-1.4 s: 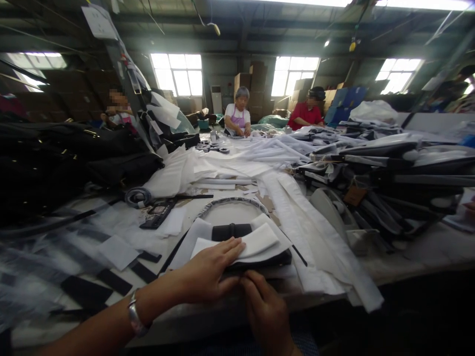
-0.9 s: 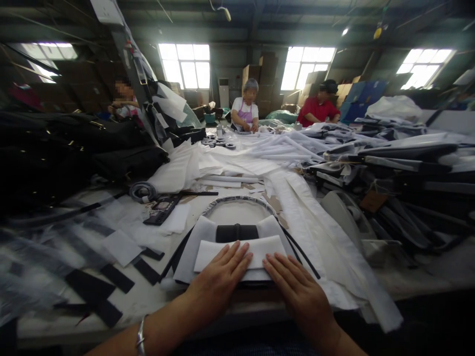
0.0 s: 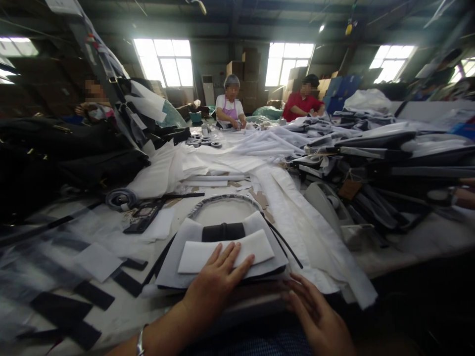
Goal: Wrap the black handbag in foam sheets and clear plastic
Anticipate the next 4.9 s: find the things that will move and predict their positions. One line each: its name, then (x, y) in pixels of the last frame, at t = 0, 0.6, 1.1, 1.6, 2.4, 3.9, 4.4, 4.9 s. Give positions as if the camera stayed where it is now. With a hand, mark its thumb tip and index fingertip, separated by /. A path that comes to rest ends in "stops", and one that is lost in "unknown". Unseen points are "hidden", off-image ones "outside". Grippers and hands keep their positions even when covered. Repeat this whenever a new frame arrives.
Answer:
black handbag with white foam sheets: (223, 251) (220, 255) (216, 252) (213, 232) (210, 219) (214, 244) (205, 246) (205, 250)
clear plastic strip: hidden hidden hidden (309, 257) (259, 292) hidden (234, 200) (233, 230)
left hand: (231, 273)/(253, 257) (231, 276)/(249, 259) (231, 275)/(238, 250) (205, 252)/(219, 225) (200, 239)/(200, 209) (228, 265)/(242, 249) (219, 271)/(233, 257) (221, 271)/(233, 255)
right hand: (292, 294)/(289, 276) (282, 297)/(268, 269) (276, 274)/(271, 264) (299, 260)/(291, 248) (256, 286)/(250, 293) unknown

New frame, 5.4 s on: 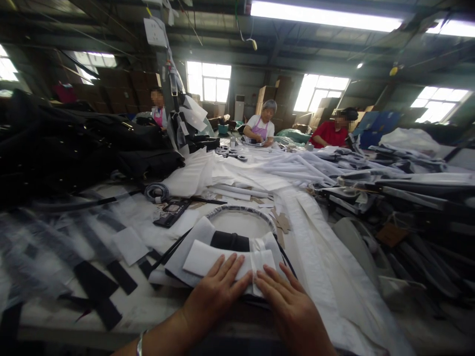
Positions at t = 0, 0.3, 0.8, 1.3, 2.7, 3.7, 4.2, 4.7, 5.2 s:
clear plastic strip: (261, 259) (263, 263) (263, 275) (264, 276) (265, 279) (270, 301) (266, 330) outside outside
left hand: (241, 287)/(253, 272) (242, 290)/(261, 278) (238, 286)/(259, 277) (243, 288)/(259, 277) (244, 288)/(259, 275) (245, 323)/(262, 284) (249, 300)/(266, 288) (247, 295)/(265, 286) (250, 301)/(266, 288)
right hand: (272, 292)/(253, 278) (268, 303)/(254, 287) outside/(258, 334) (276, 326)/(260, 315) outside/(258, 346) (285, 339)/(268, 331) outside outside outside

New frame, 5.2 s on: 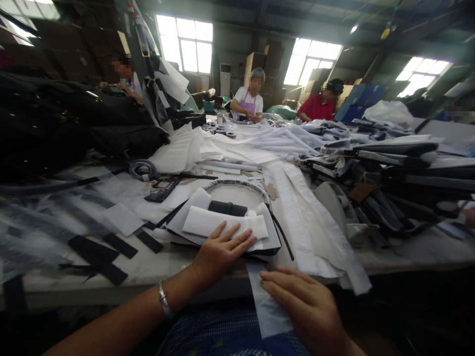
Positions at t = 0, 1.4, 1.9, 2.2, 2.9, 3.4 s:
clear plastic strip: (266, 292) (256, 224) stops
right hand: (285, 294)/(264, 288) (251, 214)/(256, 210) (313, 200)/(310, 202) (359, 204)/(357, 209) (371, 197)/(368, 202) (378, 232)/(380, 234)

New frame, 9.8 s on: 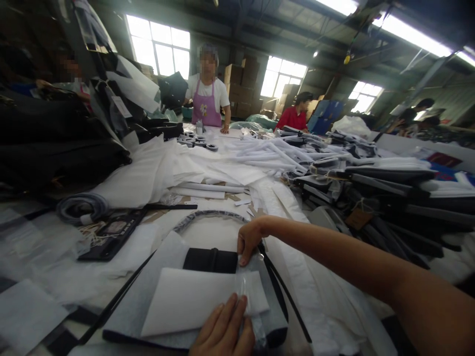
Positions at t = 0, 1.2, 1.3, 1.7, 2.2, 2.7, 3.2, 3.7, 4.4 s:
black handbag with white foam sheets: (204, 295) (216, 275) (216, 273) (218, 274) (219, 264) (220, 254) (219, 259) (217, 252) (210, 246)
clear plastic strip: (251, 291) (253, 261) (253, 261) (258, 264) (257, 235) (257, 233) (256, 238) (256, 228) (249, 214)
clear plastic strip: hidden hidden hidden hidden hidden (318, 287) (319, 292) (292, 297) (210, 341)
left hand: (244, 334)/(249, 320) (175, 314)/(197, 293) (174, 306)/(197, 288) (170, 308)/(195, 287) (185, 316)/(203, 289) (185, 297)/(207, 277) (176, 302)/(208, 279) (180, 290)/(201, 260) (176, 285)/(190, 254)
right hand: (240, 270)/(243, 265) (276, 285)/(251, 277) (277, 293)/(252, 284) outside/(212, 331) (214, 329)/(213, 297) (225, 338)/(220, 307) (304, 306)/(300, 294) (286, 313)/(273, 307) (209, 347)/(202, 299)

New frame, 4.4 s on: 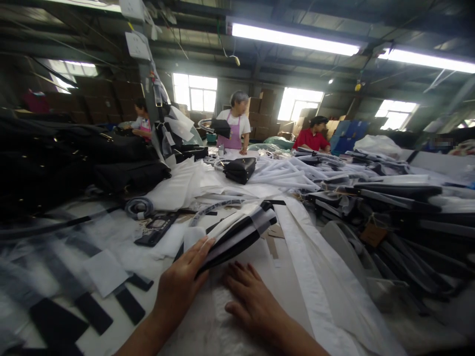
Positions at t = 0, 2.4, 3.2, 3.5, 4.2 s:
black handbag with white foam sheets: (226, 237) (242, 311) (251, 312) (252, 311) (245, 309)
clear plastic strip: (258, 217) (291, 290) (290, 290) (289, 289) (286, 280)
clear plastic strip: (224, 302) (181, 272) (210, 338) (210, 332) (208, 325)
left hand: (201, 263)/(212, 240) outside/(247, 350) outside outside/(224, 350) outside/(226, 354)
right hand: (223, 316)/(218, 282) (195, 254)/(196, 255) outside outside (206, 291)/(206, 287)

